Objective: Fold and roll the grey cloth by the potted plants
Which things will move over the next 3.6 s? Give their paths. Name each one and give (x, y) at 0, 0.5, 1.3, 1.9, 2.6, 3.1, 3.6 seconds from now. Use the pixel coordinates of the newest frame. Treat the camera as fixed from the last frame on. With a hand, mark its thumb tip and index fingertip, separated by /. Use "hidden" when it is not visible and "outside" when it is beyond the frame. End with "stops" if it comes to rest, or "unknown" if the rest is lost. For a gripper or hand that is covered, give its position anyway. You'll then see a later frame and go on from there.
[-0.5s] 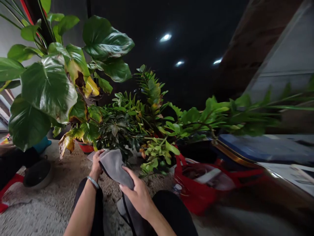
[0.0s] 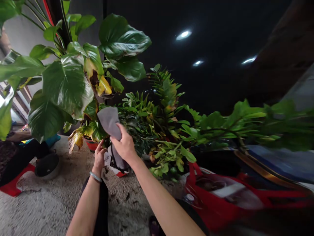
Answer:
grey cloth: (112, 130) (113, 132) (116, 166) (134, 156) (153, 139) (167, 150) (158, 166)
left hand: (108, 149)/(106, 141) (107, 151)/(105, 141) (105, 150)/(104, 144) (114, 153)/(114, 148) (119, 155)/(117, 146) (122, 157)/(121, 149) (122, 155)/(122, 153)
right hand: (114, 139)/(116, 125) (113, 140)/(115, 127) (116, 162)/(116, 148) (133, 155)/(135, 140) (150, 146)/(156, 135) (163, 155)/(172, 145) (157, 160)/(163, 147)

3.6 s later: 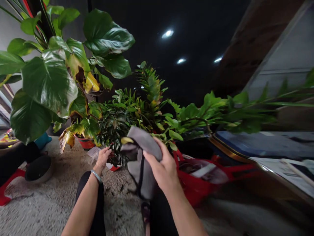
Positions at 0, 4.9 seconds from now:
grey cloth: (144, 155) (115, 168)
left hand: (113, 150)/(113, 148) (105, 149)/(104, 150)
right hand: (142, 150)/(147, 139) (117, 173)/(116, 162)

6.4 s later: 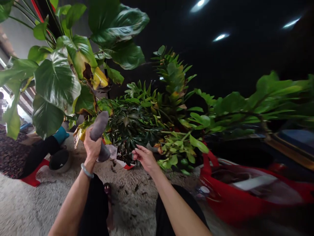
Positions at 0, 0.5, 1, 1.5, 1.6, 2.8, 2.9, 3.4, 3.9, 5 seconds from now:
grey cloth: (100, 130) (98, 129) (102, 130) (111, 127) (122, 141) (145, 151) (144, 150) (144, 152) (137, 158) (114, 158)
left hand: (101, 139)/(94, 129) (99, 139)/(92, 128) (103, 139)/(95, 128) (112, 138)/(103, 126) (120, 152)/(117, 138) (138, 160)/(142, 144) (136, 157)/(140, 141) (134, 159)/(139, 145) (124, 165)/(132, 153) (108, 166)/(106, 154)
right hand: (135, 149)/(135, 147) (136, 150)/(135, 147) (138, 149)/(137, 148) (139, 150)/(139, 149) (139, 151)/(139, 149) (153, 147)/(154, 147) (151, 148)/(153, 147) (150, 148)/(150, 149) (145, 151)/(145, 147) (143, 150)/(143, 147)

